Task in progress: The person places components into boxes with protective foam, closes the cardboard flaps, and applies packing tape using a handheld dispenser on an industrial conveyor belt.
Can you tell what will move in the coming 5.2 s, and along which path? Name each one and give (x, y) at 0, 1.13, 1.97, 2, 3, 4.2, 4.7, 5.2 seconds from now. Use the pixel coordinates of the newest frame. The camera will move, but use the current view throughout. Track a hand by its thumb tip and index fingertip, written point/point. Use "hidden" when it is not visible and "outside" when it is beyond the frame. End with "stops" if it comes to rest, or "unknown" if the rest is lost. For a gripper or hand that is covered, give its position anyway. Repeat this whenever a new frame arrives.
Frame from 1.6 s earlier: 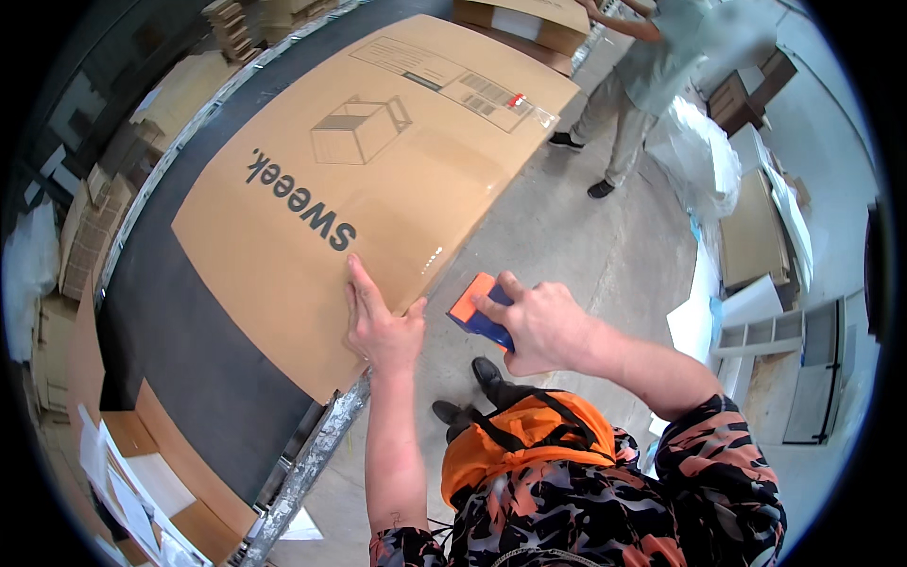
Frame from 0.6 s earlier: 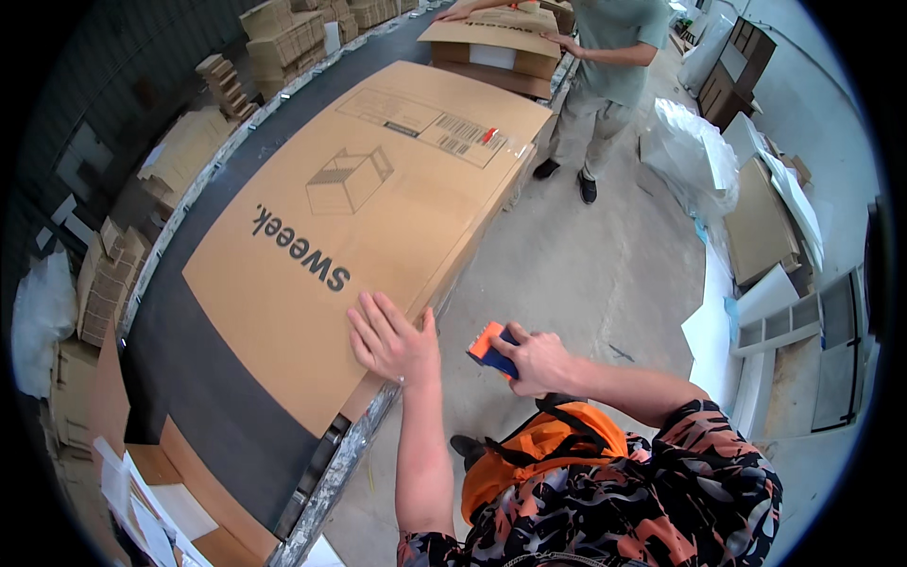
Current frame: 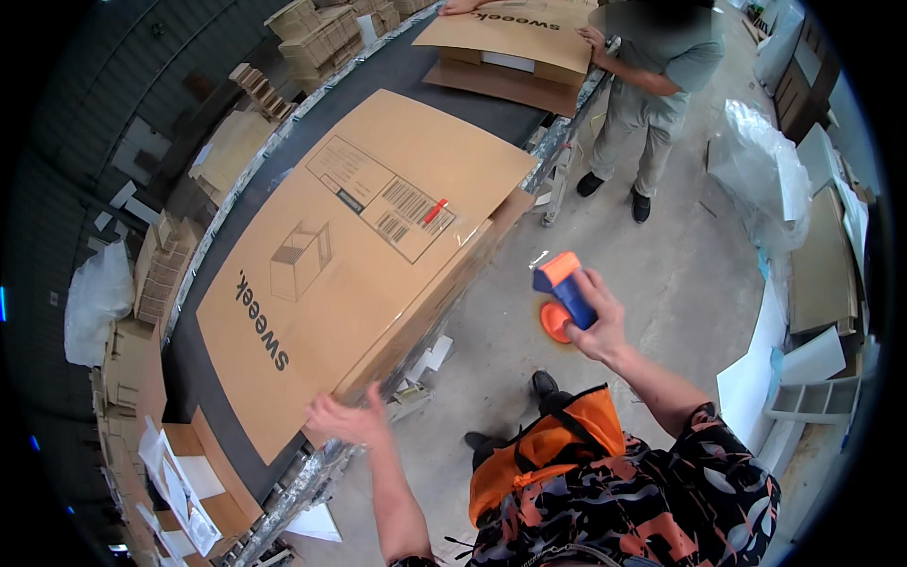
brown cardboard sweeek box: (337, 262) (340, 258) (340, 258) (340, 258) (368, 238) (361, 244) (355, 246) (374, 248)
blue and orange tape dispenser: (564, 295) (542, 353) (442, 280) (439, 280) (471, 241) (575, 184) (553, 181) (344, 195)
left hand: (387, 379)/(331, 386) (491, 349)/(500, 350) (331, 401)/(322, 405) (333, 399)/(324, 403) (340, 384)/(312, 383) (516, 212)/(464, 182) (397, 367)/(339, 324) (280, 345)/(259, 294)
right hand: (569, 326)/(572, 277) (573, 372)/(537, 354) (501, 265)/(453, 276) (499, 264)/(452, 274) (485, 276)/(470, 260) (597, 200)/(574, 191) (589, 200)/(544, 165) (350, 206)/(355, 182)

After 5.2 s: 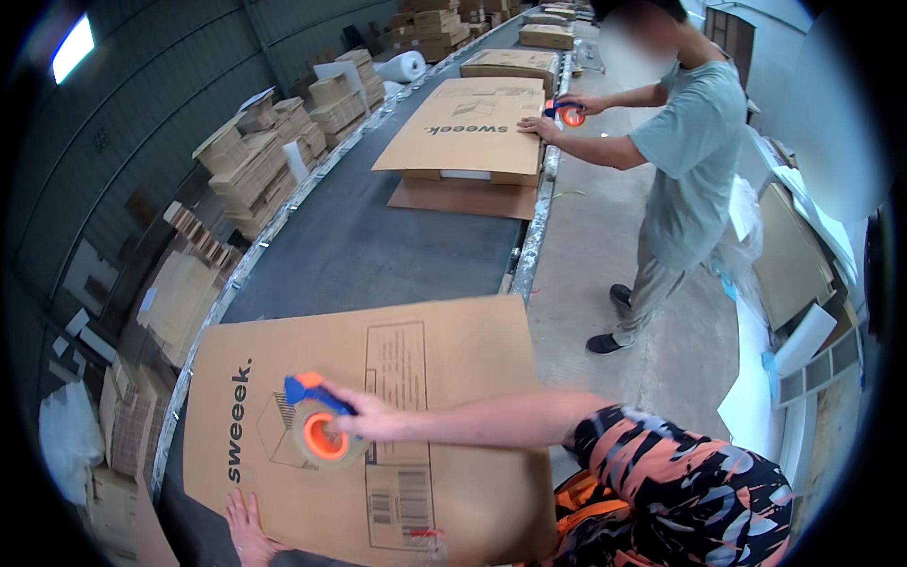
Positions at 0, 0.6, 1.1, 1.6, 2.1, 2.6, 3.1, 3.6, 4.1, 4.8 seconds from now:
brown cardboard sweeek box: (354, 425) (355, 421) (356, 434) (387, 437) (371, 432) (405, 395) (418, 328) (404, 319) (361, 359) (362, 373)
blue and orange tape dispenser: (322, 418) (336, 431) (336, 431) (336, 431) (336, 431) (336, 431) (336, 431) (336, 431) (336, 431) (439, 294)
left hand: (289, 540)/(251, 497) (396, 525)/(352, 525) (355, 544)/(319, 547) (356, 530)/(318, 542) (365, 530)/(323, 546) (463, 489)/(408, 450) (478, 484)/(416, 456) (486, 466)/(438, 432) (493, 417)/(451, 379) (488, 393)/(446, 346)
right hand: (331, 426)/(325, 386) (403, 345)/(427, 325) (414, 363)/(438, 345) (533, 444)/(449, 414) (478, 419)/(448, 409) (482, 428)/(461, 421) (518, 340)/(503, 318) (477, 331)/(472, 319) (463, 338)/(470, 333) (436, 289)/(414, 264)

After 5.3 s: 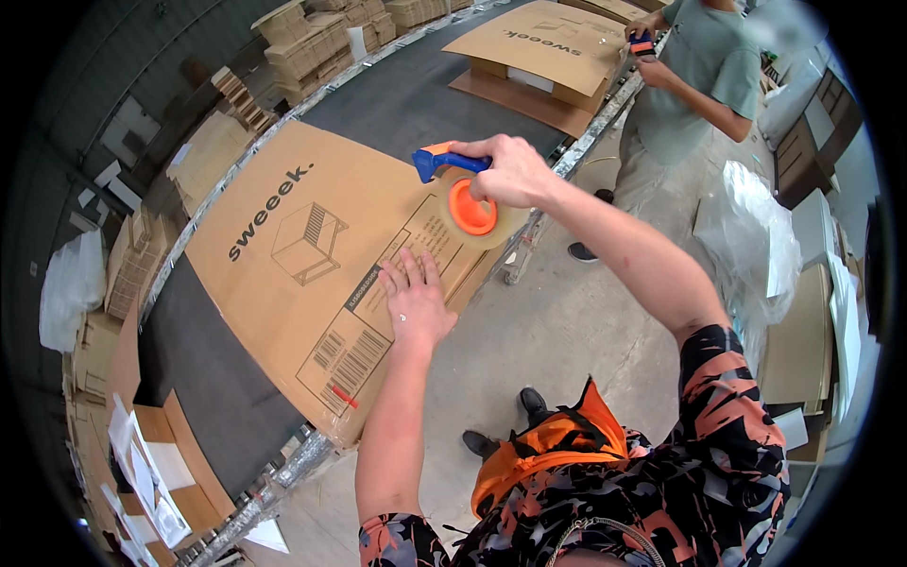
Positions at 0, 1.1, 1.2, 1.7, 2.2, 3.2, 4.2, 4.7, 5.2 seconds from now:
brown cardboard sweeek box: (329, 258) (350, 253) (348, 251) (348, 246) (356, 241) (361, 228) (370, 228) (380, 218) (379, 214)
blue and orange tape dispenser: (468, 196) (528, 265) (528, 266) (529, 271) (548, 265) (457, 268) (496, 363) (567, 329) (578, 193)
left hand: (440, 312)/(420, 255) (442, 317)/(422, 257) (439, 325)/(417, 264) (438, 320)/(410, 253) (443, 307)/(420, 248) (397, 395)/(330, 342) (425, 370)/(440, 340) (415, 383)/(422, 341) (485, 280)/(456, 225)
right hand: (476, 193)/(456, 156) (539, 286)/(531, 276) (511, 291)/(509, 283) (533, 307)/(526, 266) (544, 293)/(545, 252) (465, 307)/(447, 266) (461, 388)/(458, 373) (567, 333)/(552, 303) (585, 199)/(560, 181)

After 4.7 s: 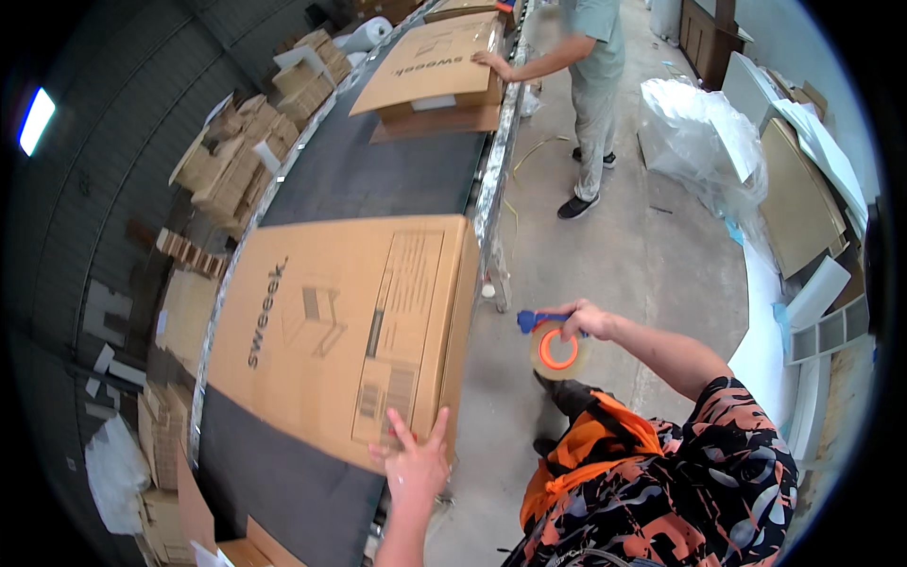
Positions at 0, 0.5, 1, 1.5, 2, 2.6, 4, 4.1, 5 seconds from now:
brown cardboard sweeek box: (340, 329) (337, 326) (338, 319) (354, 272) (347, 307) (360, 299) (364, 289) (364, 288) (370, 278)
blue and orange tape dispenser: (554, 342) (503, 224) (539, 265) (480, 331) (468, 394) (464, 426) (501, 395) (494, 390) (422, 442)
left hand: (440, 453)/(428, 416) (458, 337)/(407, 302) (462, 346)/(414, 308) (481, 255)/(476, 232) (478, 234)/(474, 230) (471, 326)/(458, 319) (438, 425)/(435, 362) unknown
right hand: (559, 342)/(532, 322) (512, 214)/(483, 209) (545, 256)/(512, 258) (492, 323)/(471, 298) (479, 386)/(466, 358) (475, 433)/(464, 398) (519, 401)/(512, 359) (506, 398)/(492, 358) (420, 454)/(410, 418)

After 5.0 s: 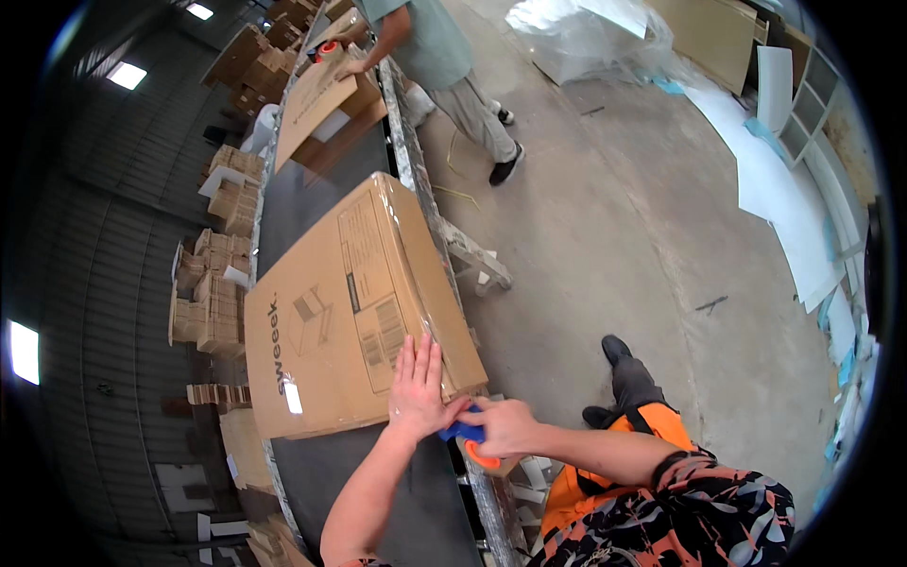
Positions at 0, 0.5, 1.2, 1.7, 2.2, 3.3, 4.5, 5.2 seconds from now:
brown cardboard sweeek box: (344, 315) (353, 306) (355, 299) (353, 290) (341, 297) (350, 319) (340, 255) (337, 258)
blue and orange tape dispenser: (478, 438) (544, 375) (497, 430) (449, 424) (596, 334) (561, 194) (540, 298) (543, 205)
left hand: (467, 400)/(435, 344) (455, 395)/(431, 336) (468, 394)/(429, 332) (463, 380)/(428, 324) (460, 379)/(420, 330) (457, 195)/(437, 203) (468, 211)/(417, 178) (471, 192)/(421, 180)
right hand: (480, 450)/(456, 422) (558, 378)/(529, 348) (512, 438)/(496, 397) (467, 432)/(456, 417) (603, 344)/(591, 324) (572, 198)/(557, 180) (550, 244)/(525, 267) (534, 180)/(503, 205)

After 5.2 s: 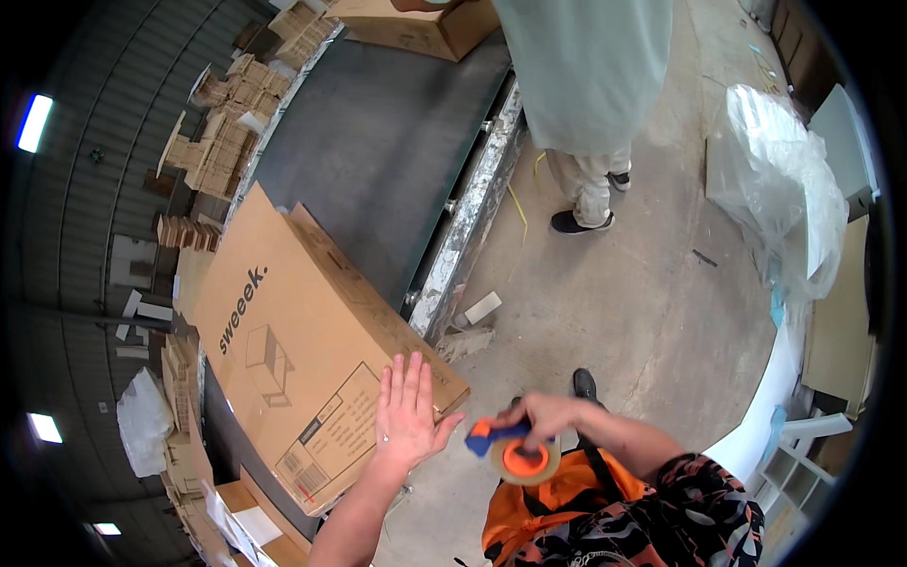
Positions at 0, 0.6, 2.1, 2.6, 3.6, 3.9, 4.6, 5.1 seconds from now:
brown cardboard sweeek box: (300, 354) (304, 363) (255, 317) (257, 297) (299, 306) (300, 306) (295, 313) (288, 323)
blue and orange tape dispenser: (516, 447) (505, 464) (284, 366) (242, 375) stops
left hand: (459, 418)/(423, 367) (409, 382)/(367, 345) (201, 553)/(171, 509) (258, 400)/(241, 390) (256, 417)/(243, 417) (327, 431)/(321, 430) (367, 404)/(366, 400) (354, 414)/(341, 407)
right hand: (522, 448)/(483, 427) (523, 474)/(490, 424) (309, 367)/(304, 341) (285, 245)/(299, 222) (372, 313)/(398, 318) (376, 375)/(402, 365) (334, 219)/(352, 190) (299, 220)/(320, 200)

